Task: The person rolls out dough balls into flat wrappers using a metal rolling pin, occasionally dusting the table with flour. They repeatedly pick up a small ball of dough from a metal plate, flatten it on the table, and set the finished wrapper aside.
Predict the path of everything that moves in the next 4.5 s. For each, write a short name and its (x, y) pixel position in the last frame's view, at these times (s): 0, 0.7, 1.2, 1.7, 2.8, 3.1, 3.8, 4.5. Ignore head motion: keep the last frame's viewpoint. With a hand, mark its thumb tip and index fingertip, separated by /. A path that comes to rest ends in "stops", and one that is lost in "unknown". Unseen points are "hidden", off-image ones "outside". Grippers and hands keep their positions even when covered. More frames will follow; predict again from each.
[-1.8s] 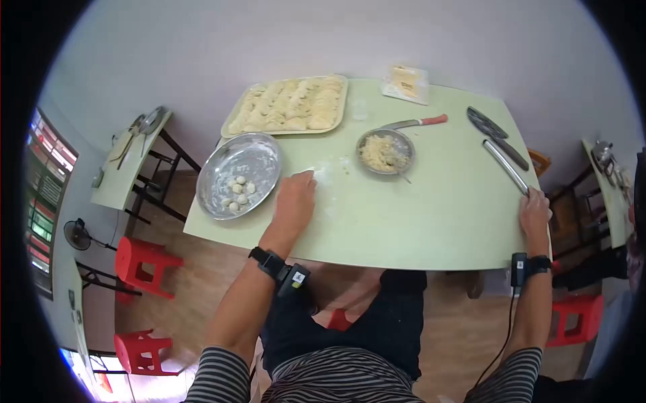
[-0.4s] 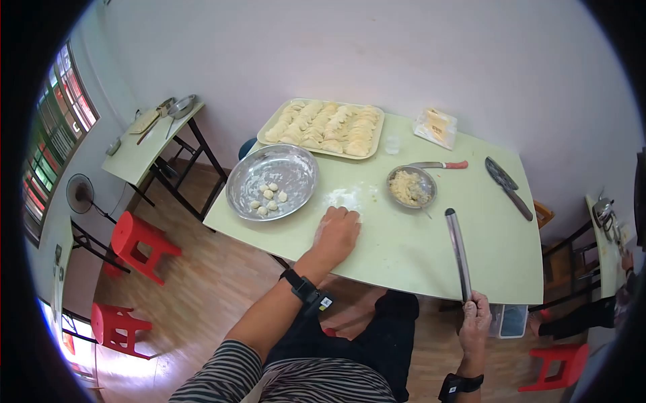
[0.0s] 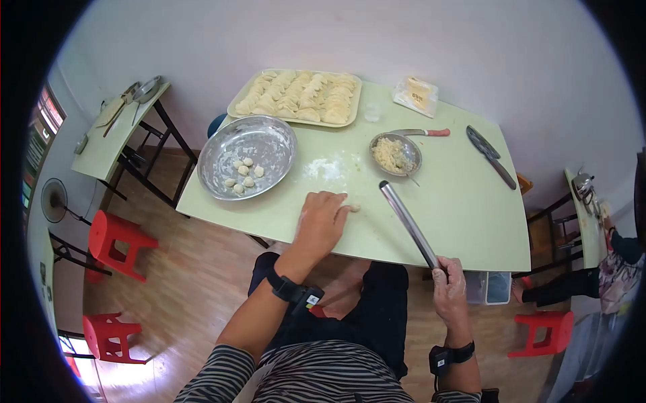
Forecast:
metal rolling pin: (414, 230) (373, 233) (383, 221) (388, 211) (413, 208) (414, 208) (387, 227) (373, 228)
small piece of dough: (354, 208) (355, 207) (355, 206) (355, 206) (336, 192) (336, 196) (341, 220) (345, 214)
left hand: (343, 209)/(344, 196) (333, 218)/(343, 197) (350, 220)/(353, 182) (365, 228)/(359, 168) (325, 186)/(323, 179) (334, 206)/(336, 193) (330, 227)/(338, 210) (340, 215)/(347, 193)
right hand: (438, 269)/(437, 260) (402, 272)/(405, 256) (421, 248)/(422, 236) (419, 230)/(426, 219) (435, 241)/(440, 239) (436, 241)/(439, 238) (416, 255)/(421, 251) (406, 256)/(410, 243)

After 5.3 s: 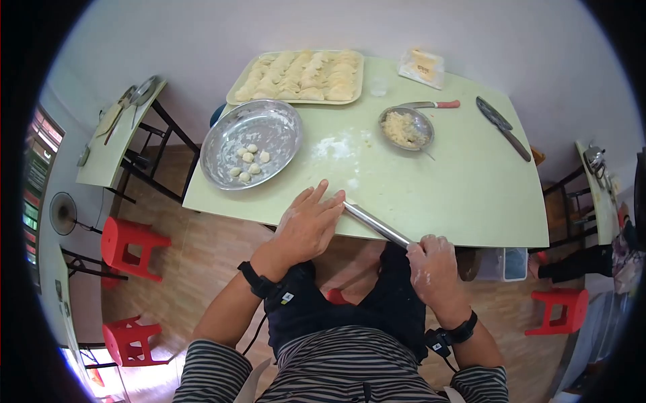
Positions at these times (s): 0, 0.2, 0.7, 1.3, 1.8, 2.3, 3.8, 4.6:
metal rolling pin: (378, 225) (376, 228) (385, 218) (410, 229) (422, 229) (422, 230) (398, 222) (403, 218)
small piece of dough: (350, 202) (348, 204) (351, 194) (327, 153) (331, 150) (335, 148) (372, 208) (372, 208)
left hand: (334, 219)/(342, 206) (331, 224)/(340, 208) (356, 205)/(348, 178) (321, 159)/(320, 152) (326, 159)/(329, 156) (331, 160)/(330, 152) (371, 229)/(372, 185) (379, 246)/(371, 184)
right hand: (414, 257)/(411, 249) (413, 260)/(409, 250) (409, 258)/(413, 246) (427, 254)/(417, 251) (434, 256)/(427, 252) (433, 257)/(426, 254) (425, 253)/(429, 236) (432, 245)/(438, 225)

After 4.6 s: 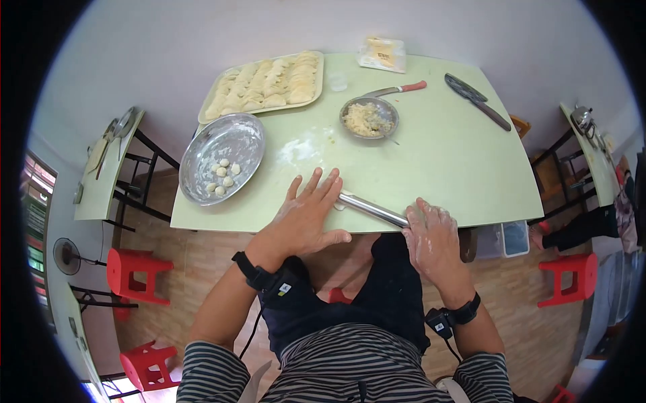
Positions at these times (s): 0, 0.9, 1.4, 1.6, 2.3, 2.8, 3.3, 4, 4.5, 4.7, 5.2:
metal rolling pin: (372, 209) (376, 233) (375, 235) (404, 225) (371, 215) (376, 204) (362, 216) (367, 232) (360, 240) (355, 239) (383, 226)
small piece of dough: (341, 201) (340, 212) (334, 194) (341, 198) (340, 208) (340, 208) (340, 208) (340, 208) (332, 226) (325, 220) (324, 193)
left hand: (350, 240)/(336, 179) (332, 223)/(340, 204) (325, 179)/(327, 185) (331, 187)/(328, 189) (341, 228)/(337, 187) (350, 200)/(344, 165) (332, 238)/(319, 196) (323, 219)/(326, 192) (323, 227)/(326, 221) (320, 205)/(324, 210) (314, 176)/(319, 186)
right hand: (408, 231)/(411, 210) (408, 260)/(402, 237) (421, 259)/(413, 241) (435, 259)/(432, 238) (410, 243)/(409, 220) (414, 228)/(415, 206) (411, 248)/(403, 228) (408, 251)/(404, 241) (411, 253)/(406, 246) (412, 252)/(406, 245) (425, 252)/(423, 237)

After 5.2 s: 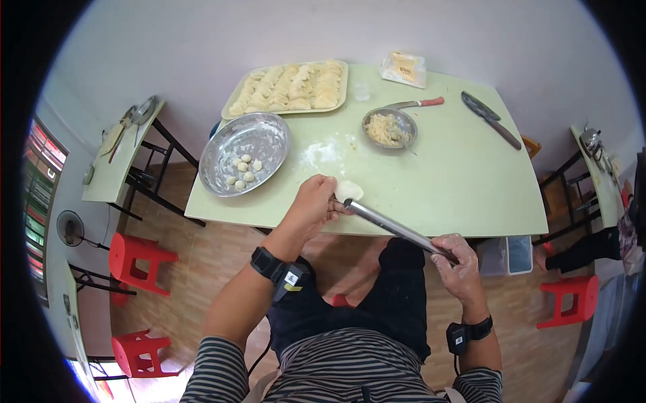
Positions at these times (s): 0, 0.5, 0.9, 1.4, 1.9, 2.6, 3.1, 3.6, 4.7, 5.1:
metal rolling pin: (398, 230) (392, 225) (381, 218) (396, 208) (402, 212) (389, 222) (381, 228) (374, 233) (402, 219) (411, 223)
small piece of dough: (348, 191) (359, 199) (359, 199) (359, 199) (359, 199) (359, 199) (359, 199) (359, 199) (367, 201) (368, 201)
left hand: (336, 178)/(339, 188) (335, 234)/(333, 214) (352, 235)/(347, 196) (349, 221)/(350, 192) (354, 240)/(356, 210) (347, 213)/(357, 192) (336, 218)/(346, 204) (330, 230)/(338, 203) (376, 217)/(377, 175) (351, 242)/(354, 213)
right hand: (436, 257)/(435, 243) (430, 252)/(428, 239) (425, 248)/(422, 231) (426, 236)/(433, 226) (430, 243)/(433, 236) (420, 251)/(421, 238) (409, 266)/(410, 247) (409, 273)/(401, 253) (435, 242)/(436, 233) (446, 247)/(438, 246)

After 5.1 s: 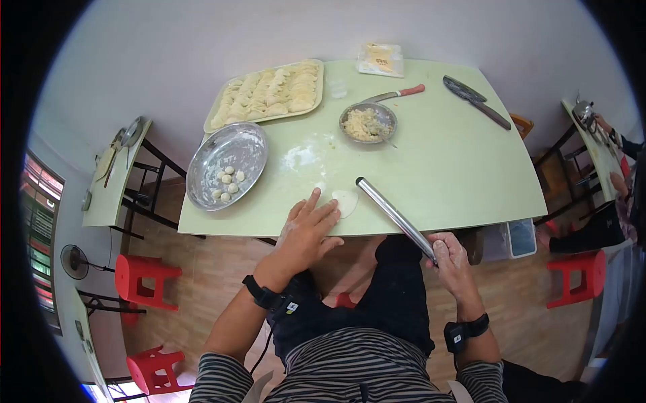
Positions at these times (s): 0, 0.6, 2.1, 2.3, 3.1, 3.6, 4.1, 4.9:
metal rolling pin: (398, 219) (398, 228) (464, 227) (475, 230) (444, 222) (438, 222) (433, 224) (432, 227)
small piece of dough: (344, 203) (347, 202) (440, 148) (455, 148) stops
left hand: (338, 244)/(337, 214) (335, 225)/(335, 222) (441, 135)/(440, 137) (440, 137)/(429, 134) (220, 172)/(219, 166) (226, 161)/(223, 158) (267, 152)/(266, 145) (284, 152)/(286, 143)
right hand: (436, 240)/(429, 239) (437, 249)/(429, 248) (482, 261)/(474, 259) (489, 263)/(481, 261) (464, 252)/(455, 256) (460, 253)/(452, 255) (455, 254)/(448, 255) (450, 258)/(443, 256)

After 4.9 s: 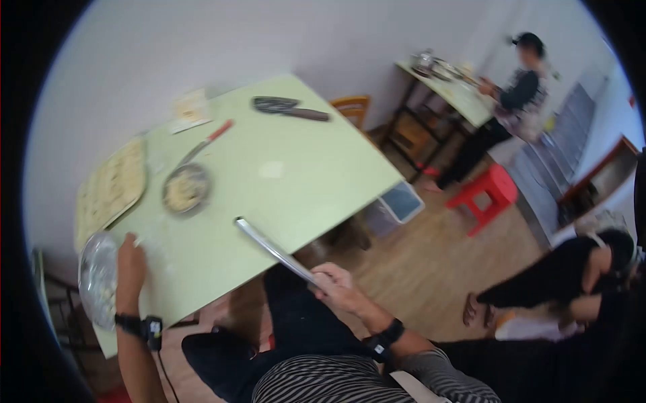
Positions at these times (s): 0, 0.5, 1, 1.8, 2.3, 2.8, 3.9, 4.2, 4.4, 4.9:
metal rolling pin: (282, 257) (280, 252) (282, 251) (291, 251) (250, 259) (239, 267) (234, 284) (231, 287) (231, 283) (230, 263)
left hand: (136, 247)/(134, 237) (137, 243)/(137, 240) (136, 238)/(134, 241) (202, 264)/(197, 263) (183, 276)/(175, 261) (193, 273)/(192, 256) (200, 279)/(193, 259) (198, 285)/(190, 261) (208, 288)/(187, 252) (223, 283)/(193, 228)
right hand: (314, 275)/(308, 275) (315, 271)/(309, 276) (315, 271)/(312, 277) (325, 277)/(322, 276) (292, 281)/(292, 277) (275, 291)/(270, 276) (271, 304)/(256, 287) (274, 305)/(259, 290) (267, 298)/(257, 284) (271, 266)/(269, 257)

